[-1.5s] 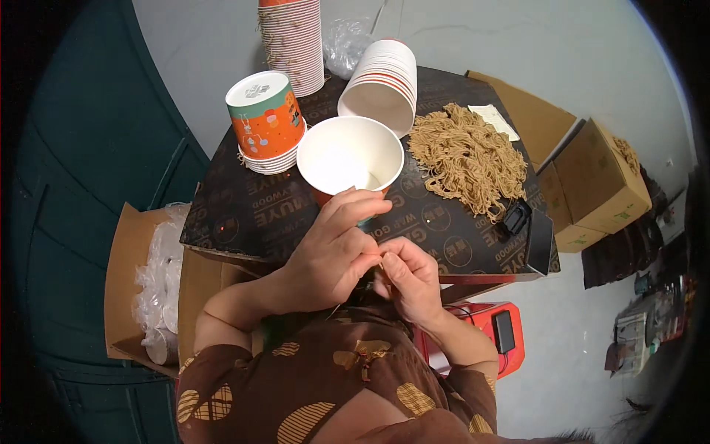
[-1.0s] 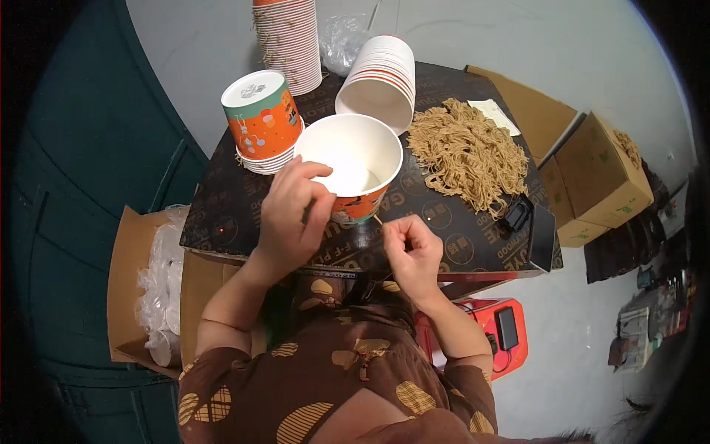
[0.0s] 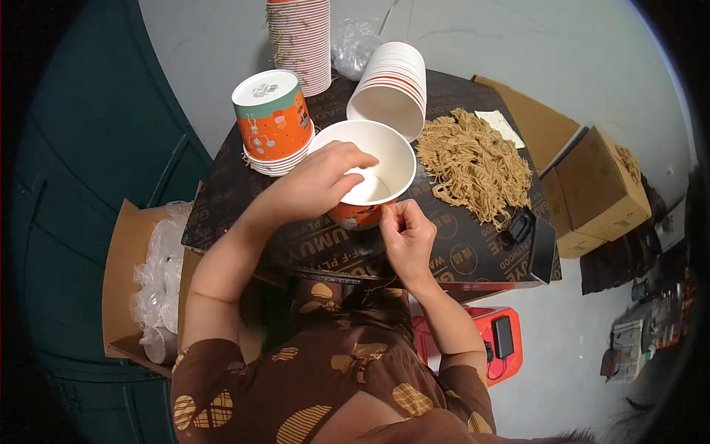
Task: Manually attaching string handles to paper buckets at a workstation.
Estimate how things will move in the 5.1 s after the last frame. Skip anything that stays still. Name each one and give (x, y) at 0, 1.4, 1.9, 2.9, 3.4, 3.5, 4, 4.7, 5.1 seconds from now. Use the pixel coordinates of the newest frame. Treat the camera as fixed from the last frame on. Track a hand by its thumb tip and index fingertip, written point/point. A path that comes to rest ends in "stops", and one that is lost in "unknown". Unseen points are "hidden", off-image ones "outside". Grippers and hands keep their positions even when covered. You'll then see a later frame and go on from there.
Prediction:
orange and teal paper bucket: (363, 175) (371, 187) (377, 185) (376, 184) (381, 179) (381, 178) (381, 177) (383, 181) (386, 182)
piece of tan twine: (387, 209) (420, 215) (431, 214) (429, 201) (418, 213) (420, 213) (420, 219) (417, 215) (412, 218)
left hand: (356, 174)/(367, 161) (401, 210)/(400, 207) (407, 208)/(405, 204) (407, 206)/(403, 200) (396, 205)/(400, 199) (396, 204)/(400, 196) (398, 203)/(398, 197) (391, 191)/(387, 191) (393, 209)/(394, 203)
right hand: (384, 209)/(392, 219) (417, 200)/(417, 216) (431, 209)/(431, 202) (423, 204)/(424, 196) (414, 199)/(411, 186) (413, 201)/(406, 188) (408, 205)/(408, 201) (410, 229)/(412, 224) (412, 211)/(415, 209)

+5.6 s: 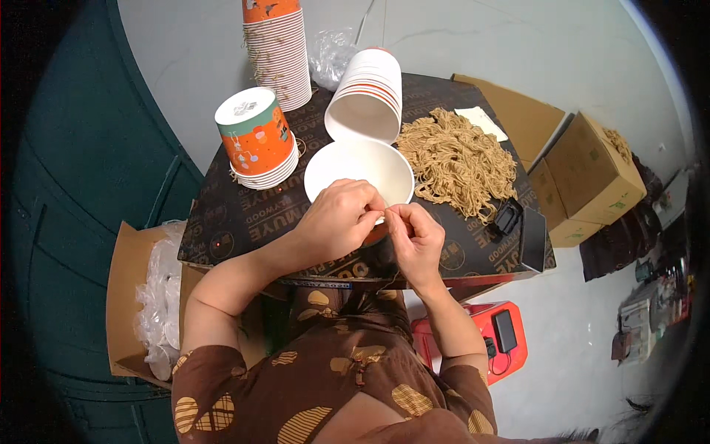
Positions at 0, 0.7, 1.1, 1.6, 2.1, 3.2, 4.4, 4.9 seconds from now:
orange and teal paper bucket: (359, 186) (358, 187) (357, 188) (355, 189) (352, 194) (351, 196) stops
piece of tan twine: (389, 220) (392, 228) (391, 232) (394, 233) (443, 253) (383, 218) (371, 235) (395, 225)
left hand: (374, 214)/(374, 209) (375, 211)/(379, 203) (372, 214)/(373, 213) (341, 200)/(354, 200) (304, 211)/(306, 205) (325, 228)/(331, 218) (364, 299)/(365, 294) (320, 220)/(321, 202)
right hand: (388, 212)/(390, 212) (389, 214)/(385, 215) (390, 218)/(389, 220) (405, 243)/(404, 242) (472, 301)/(466, 299) (387, 281)/(377, 273) (370, 295)/(362, 280) (386, 290)/(389, 288)

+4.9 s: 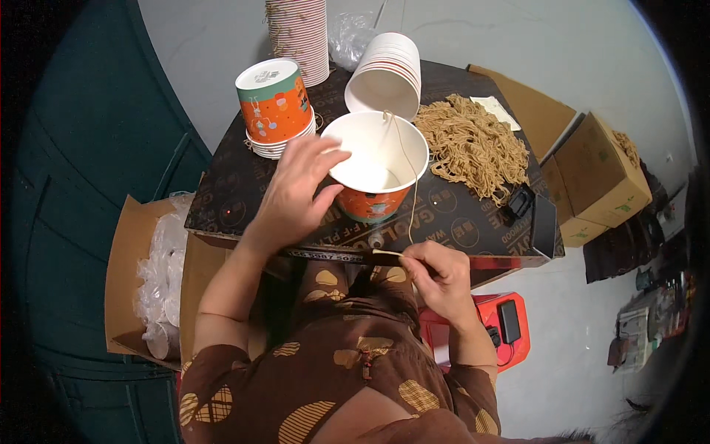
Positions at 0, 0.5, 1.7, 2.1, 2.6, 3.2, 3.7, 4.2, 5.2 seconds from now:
orange and teal paper bucket: (374, 166) (372, 169) (381, 169) (384, 171) (384, 164) (387, 185) (369, 194) (367, 187) (391, 137)
piece of tan twine: (415, 194) (433, 177) (403, 126) (414, 135) (408, 119) (418, 152) (401, 169) (401, 153) (392, 116)
left hand: (339, 184)/(343, 165) (341, 144)/(343, 150) (360, 153)/(361, 156) (375, 178)/(375, 177) (386, 219)/(385, 214) (393, 251)/(396, 243) (388, 244)/(390, 237) (384, 229)/(382, 224) (291, 158)/(289, 161)
right hand: (404, 261)/(406, 259) (433, 220)/(431, 214) (405, 182)/(415, 157) (399, 187)/(409, 172) (413, 213)/(427, 204) (413, 231)/(411, 246) (398, 242)/(400, 257) (400, 235)/(401, 250) (424, 152)/(420, 170)

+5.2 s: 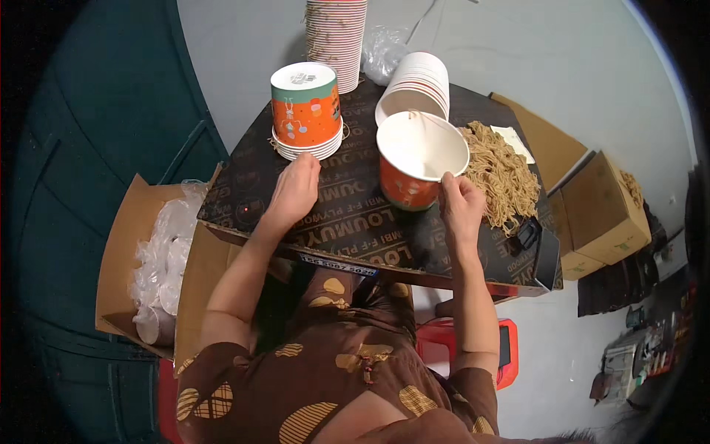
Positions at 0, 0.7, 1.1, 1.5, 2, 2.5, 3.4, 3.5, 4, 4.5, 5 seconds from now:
piece of tan twine: (424, 139) (436, 186) stops
left hand: (318, 165)/(314, 167) (324, 198)/(323, 193) (326, 216)/(336, 204) (284, 207)/(296, 190) (251, 199)/(258, 186) (310, 224)/(283, 203) (328, 277)/(348, 293) (334, 276)/(353, 289) (335, 262)/(356, 258) (331, 274)/(351, 263) (183, 247)/(203, 237)
right hand: (447, 177)/(441, 194) (473, 240)/(469, 218) (434, 246)/(432, 224) (367, 239)/(356, 220) (376, 238)/(365, 222) (387, 242)/(379, 226) (371, 251)/(391, 209) (363, 252)/(382, 208) (337, 285)/(348, 233) (338, 303)/(336, 254) (457, 241)/(450, 224)

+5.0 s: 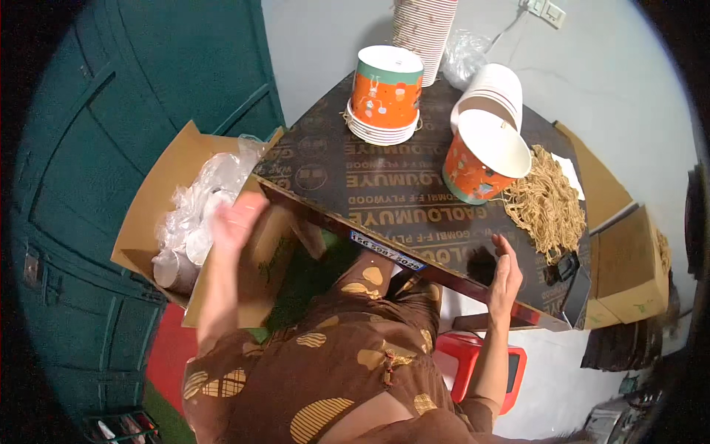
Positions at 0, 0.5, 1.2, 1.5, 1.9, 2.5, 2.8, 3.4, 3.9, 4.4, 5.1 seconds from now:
orange and teal paper bucket: (485, 157) (485, 157) (487, 158) (476, 169) (457, 184) (452, 176) (451, 177) (455, 176) (457, 176) (441, 174) (445, 175)
piece of tan twine: (497, 198) (497, 198) (500, 193) (516, 167) (558, 198) (491, 205) (497, 198) (495, 193) stops
left hand: (225, 200)/(249, 194) (204, 167)/(192, 156) (443, 158)/(470, 137) (443, 165)/(451, 163) (403, 175)/(418, 182) (446, 198)/(455, 188) (392, 184)/(397, 184) (422, 187)/(431, 184) (437, 177)/(446, 175) (458, 198)/(468, 196) (463, 185)/(462, 187)
right hand: (504, 254)/(499, 237) (504, 241)/(507, 227) (495, 205)/(499, 203) (535, 197)/(532, 199) (629, 240)/(624, 238) (487, 242)/(495, 242) (486, 250)/(492, 251) unknown

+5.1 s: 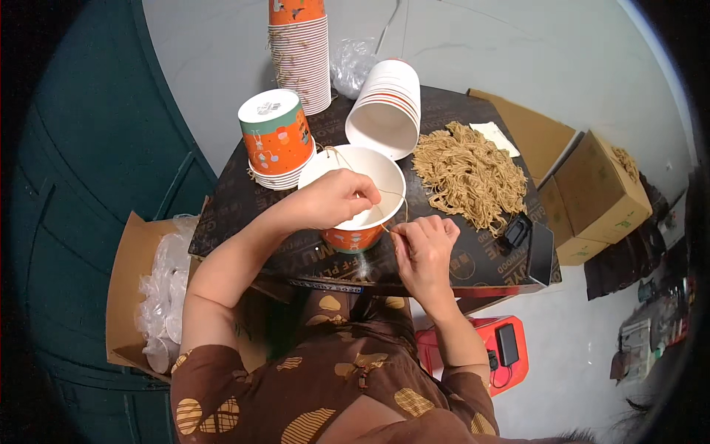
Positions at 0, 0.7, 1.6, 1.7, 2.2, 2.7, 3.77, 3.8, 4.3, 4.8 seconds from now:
piece of tan twine: (402, 198) (402, 204) (400, 207) (399, 208) (400, 212) (400, 214) (396, 219) (396, 219) (393, 212) (390, 205)
left hand: (368, 204)/(370, 204) (371, 219)/(365, 221) (389, 219)/(390, 217) (391, 222)/(392, 220) (393, 217)/(391, 216) (393, 217)/(393, 214) (391, 223)/(392, 216) (391, 224)/(392, 216) (388, 217)/(391, 208) (382, 222)/(390, 209)
right hand: (394, 235)/(398, 232) (398, 236)/(402, 232) (407, 202)/(406, 192) (399, 199)/(398, 188) (407, 217)/(410, 206) (407, 217)/(409, 211) (398, 231)/(400, 224) (400, 229)/(403, 222) (398, 221)/(396, 213) (391, 223)/(389, 210)

